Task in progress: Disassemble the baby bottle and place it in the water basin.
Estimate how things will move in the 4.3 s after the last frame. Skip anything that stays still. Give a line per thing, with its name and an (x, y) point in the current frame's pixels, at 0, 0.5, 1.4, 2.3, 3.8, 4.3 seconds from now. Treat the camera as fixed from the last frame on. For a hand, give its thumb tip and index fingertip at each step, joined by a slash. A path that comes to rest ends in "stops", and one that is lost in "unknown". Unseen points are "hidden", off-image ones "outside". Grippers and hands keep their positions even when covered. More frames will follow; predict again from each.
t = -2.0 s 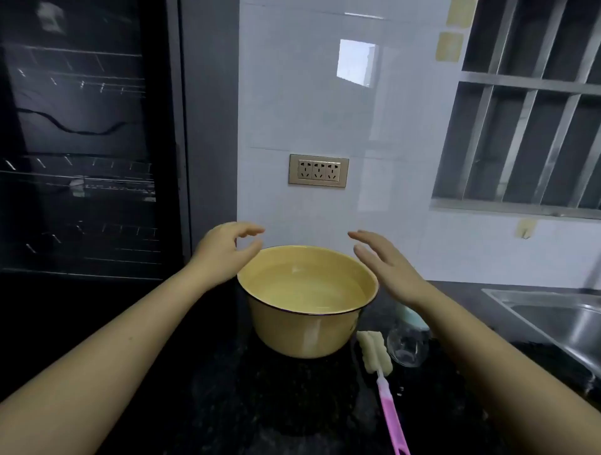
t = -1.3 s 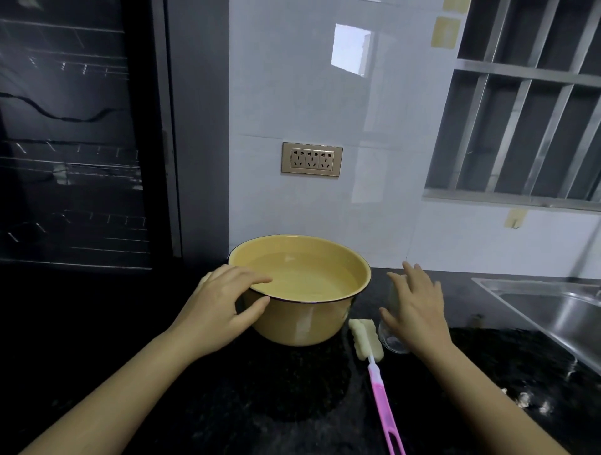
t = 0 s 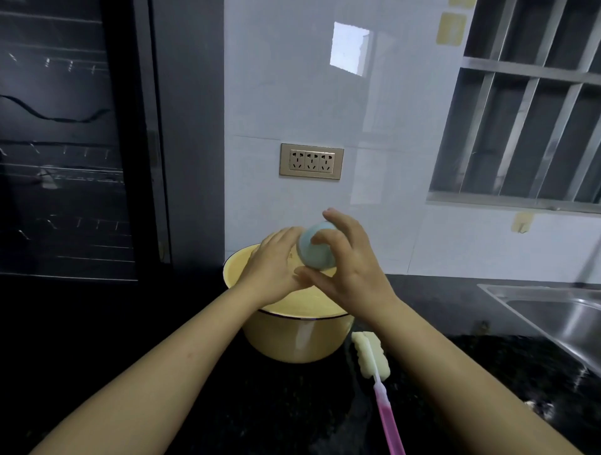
teal bottle cap: (317, 246) (311, 251) (299, 259) stops
white bottle collar ring: hidden hidden (301, 251) (297, 252) (328, 283) (328, 283)
clear silicone bottle nipple: hidden hidden (314, 251) (314, 253) (315, 261) (331, 259)
left hand: (315, 272)/(309, 231) (299, 278)/(298, 247) (288, 275)/(284, 243) (288, 277)/(286, 246) (290, 283)/(282, 256) (284, 274)/(274, 248)
right hand: (302, 262)/(315, 232) (293, 269)/(304, 235) (318, 231)/(314, 238) (295, 255)/(301, 241) (314, 249)/(316, 261) (338, 242)/(342, 253)

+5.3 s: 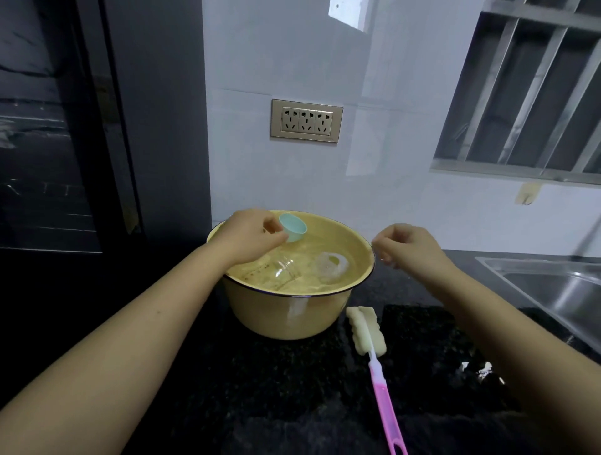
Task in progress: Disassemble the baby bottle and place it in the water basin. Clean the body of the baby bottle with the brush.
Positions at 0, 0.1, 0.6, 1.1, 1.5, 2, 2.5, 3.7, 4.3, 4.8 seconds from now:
clear glass baby bottle body: (273, 272) (273, 272) (273, 272) (273, 272) (273, 272) (273, 272) (275, 276) (283, 275) (288, 266) (287, 259)
pink-handled sponge brush: (377, 373) (377, 373) (378, 377) (403, 344) (359, 280) (342, 258) (337, 263) (339, 253) (313, 253) (318, 263)
left hand: (290, 232)/(284, 233) (285, 228)/(283, 231) (294, 225)/(294, 233) (359, 251)/(355, 237) (309, 209)/(306, 213) (252, 232)/(263, 231) (264, 286)/(275, 271) (272, 286)/(275, 272) (292, 288)/(295, 263) (294, 278)/(297, 254)
right hand: (375, 242)/(374, 248) (384, 255)/(388, 262) (373, 327)/(377, 337) (375, 259)/(395, 268) (342, 257)/(352, 248) (352, 255)/(343, 249) (345, 245)/(341, 245) (351, 246)/(338, 236) (343, 255)/(321, 251) (326, 258)/(312, 257)

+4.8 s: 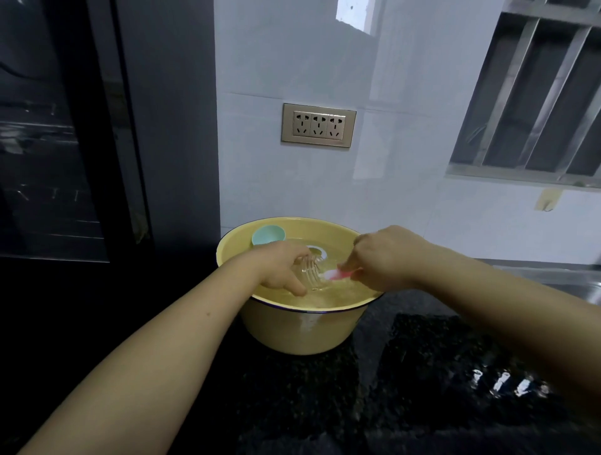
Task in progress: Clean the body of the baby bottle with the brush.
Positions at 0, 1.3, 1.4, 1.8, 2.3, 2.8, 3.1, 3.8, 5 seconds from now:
pink-handled sponge brush: (334, 275) (330, 281) (327, 276) (328, 261) (329, 272) (330, 264) (325, 261) (344, 257) (347, 267)
left hand: (307, 289)/(309, 263) (305, 292)/(312, 261) (306, 291)/(312, 258) (309, 290)/(312, 262) (308, 290)/(310, 260) (310, 285)/(318, 247) (308, 285)/(318, 248) (305, 291)/(303, 267) (298, 291)/(281, 278)
right hand: (342, 269)/(326, 267) (331, 275)/(345, 281) (334, 266)/(340, 277) (332, 265)/(323, 254) (324, 268)/(339, 266) (322, 265)/(345, 275) (316, 257)/(327, 256) (335, 255)/(343, 251) (345, 260)/(333, 249)

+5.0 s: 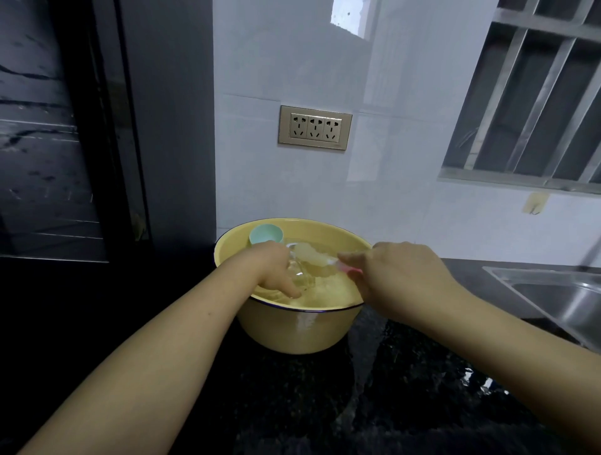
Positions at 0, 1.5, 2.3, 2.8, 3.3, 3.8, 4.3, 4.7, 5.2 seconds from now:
clear glass baby bottle body: (295, 275) (288, 276) (297, 243) (310, 251) (293, 245) (292, 244) (291, 230) (284, 235) (290, 229)
pink-handled sponge brush: (344, 267) (351, 256) (366, 261) (359, 242) (359, 248) (347, 280) (365, 233) (327, 254) (326, 232)
left hand: (295, 291)/(278, 278) (317, 263)/(293, 270) (313, 244)/(288, 230) (318, 251)/(324, 235) (314, 233)/(298, 236) (314, 232)/(294, 227) (304, 205)/(299, 221) (272, 189)/(297, 220) (310, 204)/(309, 224)
right hand: (342, 260)/(330, 250) (394, 305)/(357, 264) (371, 260)/(366, 269) (360, 238)/(345, 243) (360, 245)/(347, 243) (350, 269)/(349, 271) (366, 242)/(361, 213) (335, 263)/(317, 225) (327, 236)/(319, 208)

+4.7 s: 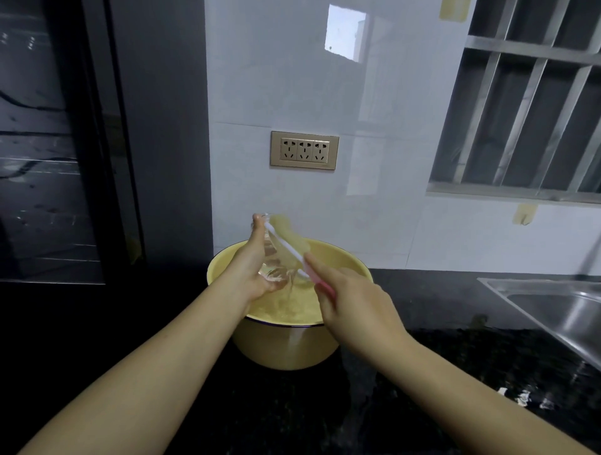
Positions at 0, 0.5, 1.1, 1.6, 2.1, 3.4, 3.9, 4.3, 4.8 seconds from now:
clear glass baby bottle body: (273, 253) (277, 248) (274, 238) (274, 241) (274, 238) (272, 229) (283, 234) (283, 245) (285, 251)
pink-handled sponge brush: (311, 271) (309, 250) (315, 262) (308, 249) (312, 226) (302, 273) (320, 278) (335, 283) (313, 299)
left hand: (261, 210)/(286, 239) (295, 224)/(296, 243) (281, 216)/(291, 224) (288, 222)/(295, 230) (279, 218)/(287, 228) (279, 217)/(292, 224) (299, 227)/(280, 213) (300, 246)/(288, 227) (288, 275)/(295, 233)
right hand: (318, 279)/(301, 244) (311, 254)/(304, 227) (315, 261)/(304, 245) (314, 252)/(305, 229) (314, 224)/(310, 211) (298, 266)/(302, 272) (320, 276)/(309, 281) (321, 281)/(323, 286) (306, 283)/(308, 219)

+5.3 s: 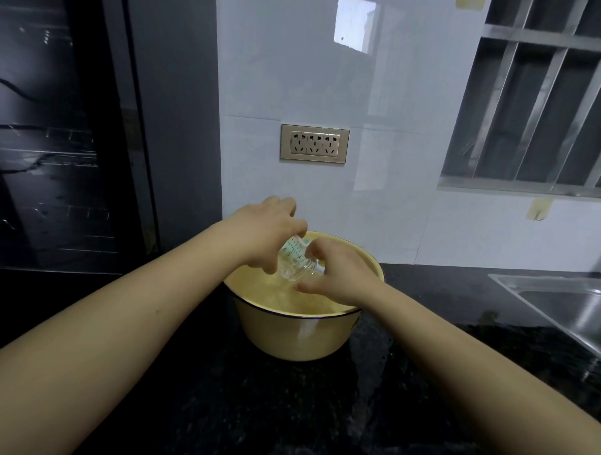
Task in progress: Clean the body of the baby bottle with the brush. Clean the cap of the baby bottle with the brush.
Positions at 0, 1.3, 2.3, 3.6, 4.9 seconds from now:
clear glass baby bottle body: (297, 260) (307, 237) (419, 268) (407, 339) (407, 339)
teal bottle cap: (296, 250) (296, 250) (296, 250) (296, 250) (282, 286)
pink-handled sponge brush: (324, 291) (324, 291) (324, 291) (324, 291) (337, 268)
left hand: (271, 260)/(303, 230) (323, 255)/(295, 220) (288, 260)/(289, 263) (285, 258)/(286, 260) (272, 307)/(278, 287)
right hand: (292, 281)/(306, 253) (318, 235)/(323, 217) (411, 244)/(423, 226) (342, 260)/(345, 259) (352, 265)/(340, 261)

